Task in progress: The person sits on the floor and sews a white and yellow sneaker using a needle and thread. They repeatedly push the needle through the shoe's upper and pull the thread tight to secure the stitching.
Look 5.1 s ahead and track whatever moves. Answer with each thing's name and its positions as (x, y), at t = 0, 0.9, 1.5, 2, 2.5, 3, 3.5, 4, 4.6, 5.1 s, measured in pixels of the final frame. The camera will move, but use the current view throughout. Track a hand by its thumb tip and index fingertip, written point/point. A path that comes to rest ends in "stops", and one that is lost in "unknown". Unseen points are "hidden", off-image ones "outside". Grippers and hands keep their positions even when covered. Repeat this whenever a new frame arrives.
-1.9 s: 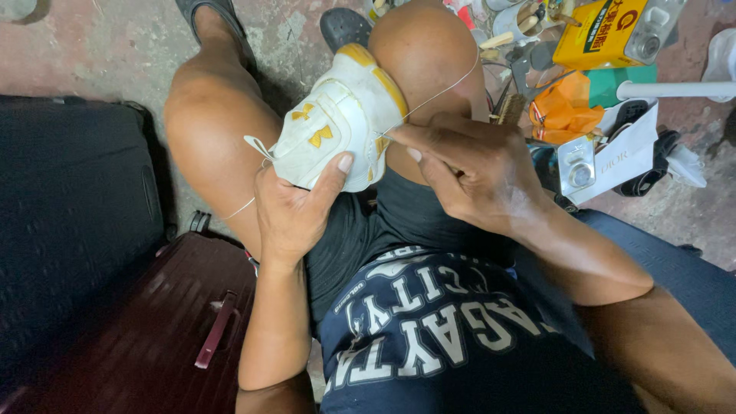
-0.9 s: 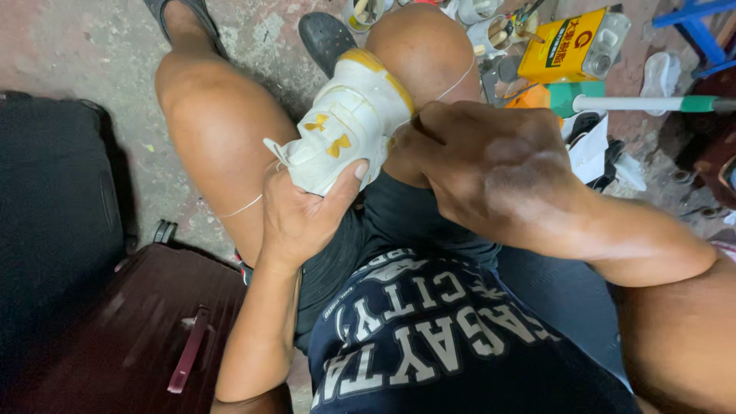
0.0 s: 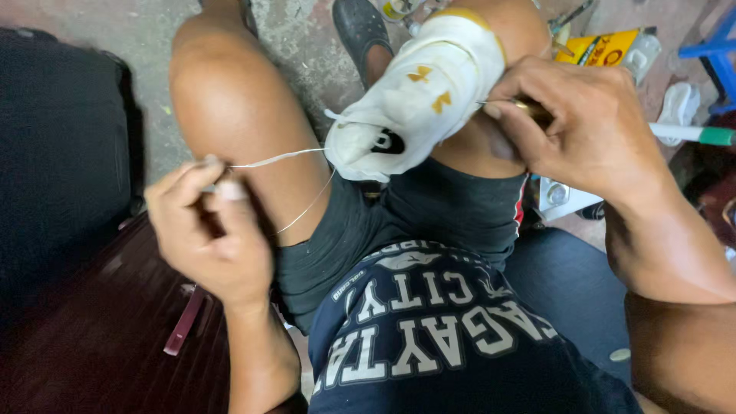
white and yellow sneaker: (416, 98) (409, 112) (398, 110) (407, 104) (408, 111) (441, 93) (441, 93) (441, 93) (425, 93) (421, 83)
wooden-handled sewing awl: (517, 107) (478, 122) (450, 126) (486, 115) (518, 105) (504, 134) (512, 147) (524, 165) (495, 168) (473, 169)
white sewing thread: (276, 159) (264, 178) (274, 172) (282, 167) (465, 115) (460, 137) (460, 137) (475, 156) (457, 104) (458, 161)
left hand: (234, 179)/(221, 166) (357, 167)/(366, 142) (378, 151)/(398, 142) (373, 162)/(397, 150) (376, 164)/(394, 158) (328, 177)/(317, 161) (405, 139)/(404, 134) (439, 168)/(455, 101) (471, 188)/(435, 61) (450, 181)/(420, 75)
right hand: (488, 107)/(499, 105) (483, 126)/(483, 121) (459, 137)/(466, 127) (487, 155)/(483, 121) (483, 126)/(556, 102) (481, 154)/(517, 130) (448, 193)/(473, 163) (474, 178)/(493, 168) (583, 55)/(589, 46) (484, 154)/(473, 115)

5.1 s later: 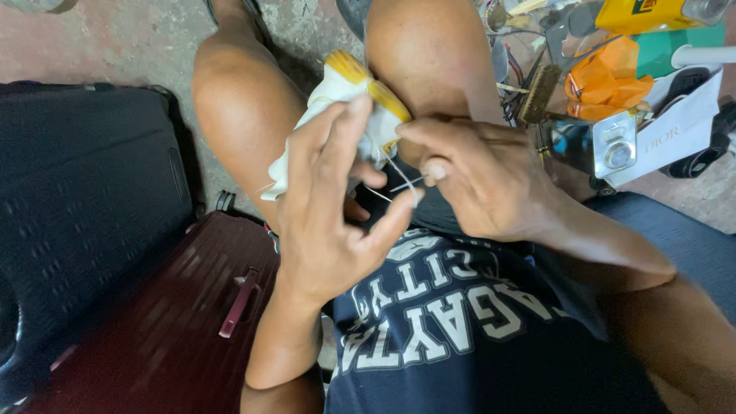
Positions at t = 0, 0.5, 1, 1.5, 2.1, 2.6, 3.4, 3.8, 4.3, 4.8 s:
white and yellow sneaker: (333, 115) (332, 127) (326, 113) (340, 138) (340, 138) (340, 138) (340, 138) (340, 138) (340, 138) (339, 117)
wooden-handled sewing awl: (435, 175) (412, 125) (399, 83) (398, 72) (398, 56) (460, 31) (495, 114) (530, 104) (575, 90) (622, 75)
white sewing thread: (397, 178) (314, 168) (259, 161) (301, 123) (371, 61) (413, 97) (433, 139) (371, 60) (368, 59) (505, 77)
left hand: (398, 195)/(328, 110) (302, 201)/(285, 195) (204, 201)/(183, 200) (291, 188)/(265, 172) (301, 183)/(286, 205) (297, 185)/(282, 210) (265, 192)/(268, 192) (303, 186)/(285, 196) (291, 205)/(283, 212) (341, 157)/(342, 135)
right hand: (446, 157)/(426, 121) (385, 167)/(395, 94) (359, 118)/(362, 49) (464, 124)/(434, 38) (391, 77)/(362, 55) (454, 76)/(446, 77) (491, 136)/(483, 116) (374, 169)/(392, 170) (356, 164)/(367, 157) (668, 11)/(642, 59)

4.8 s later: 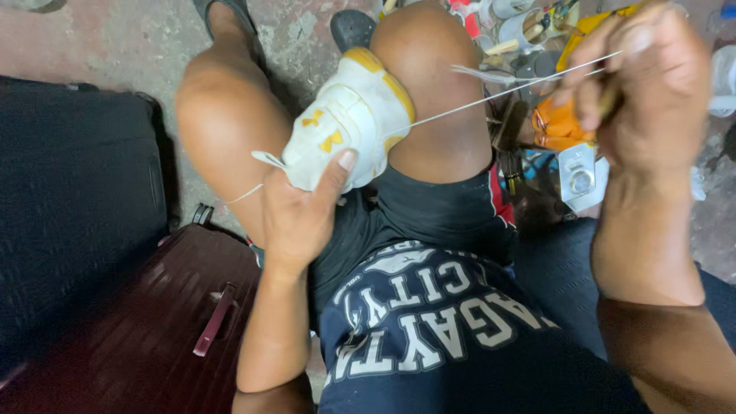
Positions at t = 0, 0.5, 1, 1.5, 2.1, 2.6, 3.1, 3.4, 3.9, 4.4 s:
white and yellow sneaker: (347, 121) (356, 119) (350, 116) (357, 122) (363, 133) (457, 180) (445, 175) (426, 172) (386, 123) (418, 110)
wooden-handled sewing awl: (607, 94) (496, 117) (401, 133) hidden hidden hidden (551, 156) (528, 169) (459, 141) (514, 129)
white sewing thread: (500, 94) (457, 82) (457, 82) (457, 82) (457, 82) (270, 234) (239, 258) (239, 258) (339, 164) (246, 243)
left hand: (351, 157)/(352, 137) (354, 152)/(360, 128) (348, 151)/(354, 129) (362, 159)/(363, 141) (372, 197)/(364, 177) (257, 242)/(247, 229) (425, 265)/(395, 204) (386, 214)/(381, 191) (318, 189)/(278, 136) (343, 204)/(314, 164)
right hand: (647, 40)/(623, 81) (515, 130)/(495, 105) (429, 143)/(407, 124) (437, 156)/(415, 138) (418, 151)/(435, 144) (536, 154)/(542, 153) (529, 145)/(539, 151) (490, 156)/(496, 155) (460, 138)/(469, 134) (492, 125)/(500, 120)

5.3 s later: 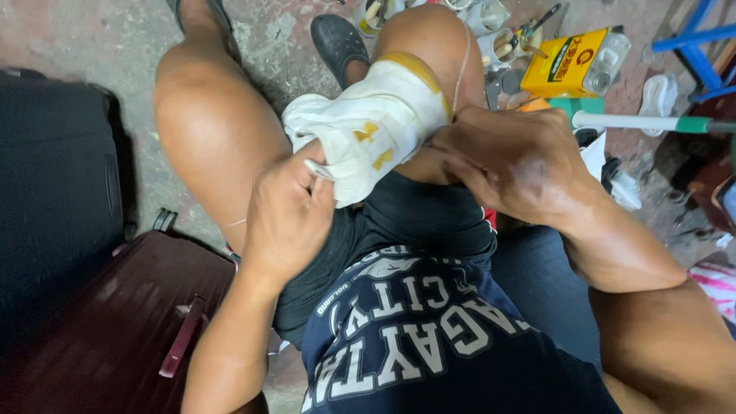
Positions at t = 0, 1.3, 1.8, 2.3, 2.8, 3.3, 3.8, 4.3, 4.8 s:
white and yellow sneaker: (374, 129) (378, 123) (373, 129) (371, 129) (355, 141) (346, 122) (346, 122) (334, 124) (330, 122)
wooden-handled sewing awl: (429, 145) (431, 144) (446, 143) (430, 147) (462, 141) (460, 152) (458, 161) (452, 195) (460, 186)
white sewing thread: (462, 71) (461, 72) (449, 85) (449, 74) (429, 117) (409, 166) (376, 176) (389, 207) (420, 121)
left hand: (334, 174)/(347, 155) (347, 162)/(367, 142) (356, 166)/(367, 148) (357, 157)/(366, 144) (326, 175)/(341, 157) (397, 196)/(387, 178) (382, 181)/(382, 134) (434, 198)/(419, 111) (437, 206)/(373, 108)
right hand: (441, 155)/(439, 144) (427, 155)/(451, 147) (417, 167)/(481, 141) (428, 157)/(460, 153) (441, 168)/(489, 139) (440, 178)/(448, 156) (414, 180)/(444, 152) (403, 181)/(409, 168) (546, 34)/(537, 45)

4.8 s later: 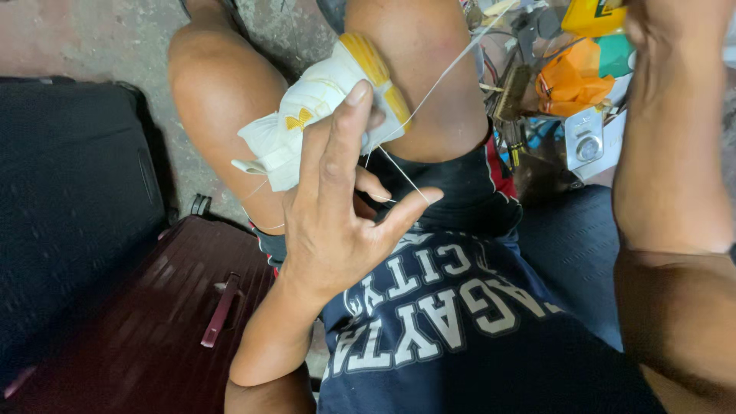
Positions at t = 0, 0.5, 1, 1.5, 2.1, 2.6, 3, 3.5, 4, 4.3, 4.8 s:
white and yellow sneaker: (322, 113) (323, 119) (334, 118) (333, 115) (325, 126) (325, 126) (325, 126) (330, 122) (338, 108) stops
wooden-handled sewing awl: (464, 172) (474, 162) (483, 153) (434, 137) (450, 140) (427, 148) (355, 162) (507, 6) (431, 141) (413, 131) (407, 130)
white sewing thread: (423, 101) (395, 177) (432, 138) (222, 187) (400, 156) (290, 223) (282, 65) (380, 98) (226, 185) stops
left hand: (439, 194)/(352, 100) (427, 192)/(325, 89) (280, 193)/(247, 156) (137, 208)/(137, 230) (272, 177)/(266, 196) (271, 182)/(266, 182) (295, 184)/(275, 208) (345, 175)/(339, 150) (339, 146)/(350, 121) (341, 138)/(350, 116) (346, 141)/(355, 114)
right hand: outside (514, 110)/(507, 88) (441, 173)/(450, 99) (374, 154)/(394, 88) (416, 167)/(428, 107) (415, 144)/(423, 156) (335, 151)/(371, 149) (526, 52)/(503, 79) (458, 148)/(441, 130) (449, 146)/(421, 123) (447, 145)/(419, 125)

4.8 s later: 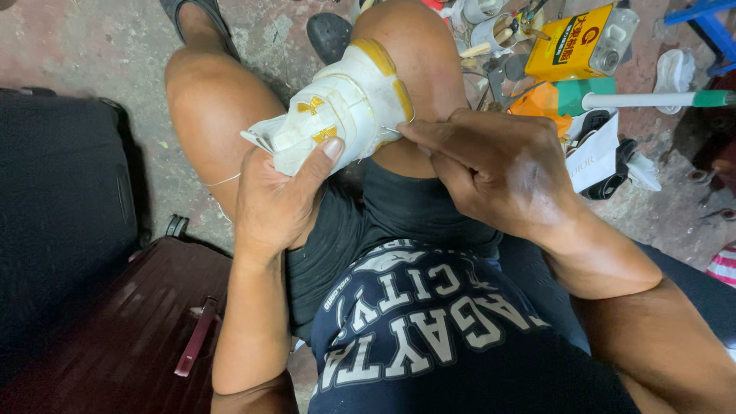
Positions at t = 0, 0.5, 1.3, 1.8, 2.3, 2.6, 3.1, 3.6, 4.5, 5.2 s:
white and yellow sneaker: (336, 109) (344, 118) (337, 127) (337, 127) (338, 132) (348, 136) (355, 131) (354, 129) (360, 126) (359, 120)
wooden-handled sewing awl: (396, 132) hidden hidden (451, 133) (433, 135) (409, 144) (408, 142) (408, 140) (414, 138) (418, 131)
white sewing thread: (224, 181) (224, 181) (224, 181) (224, 181) (298, 198) (218, 218) (227, 210) (229, 211) (238, 206) (244, 202)
left hand: (337, 145)/(345, 121) (351, 158)/(355, 141) (333, 184)/(335, 167) (287, 207)/(260, 179) (280, 192)/(294, 195) (308, 175)/(330, 163) (333, 174)/(357, 155) (326, 175)/(360, 152) (340, 163)/(361, 143) (345, 158)/(360, 140)
right hand: (432, 147)/(407, 127) (433, 161)/(411, 132) (389, 146)/(413, 136) (415, 133)/(442, 124) (415, 139)/(434, 132) (411, 152)/(419, 147) (408, 146)/(436, 152) (411, 146)/(437, 141) (425, 144)/(452, 136) (414, 149)/(449, 135)

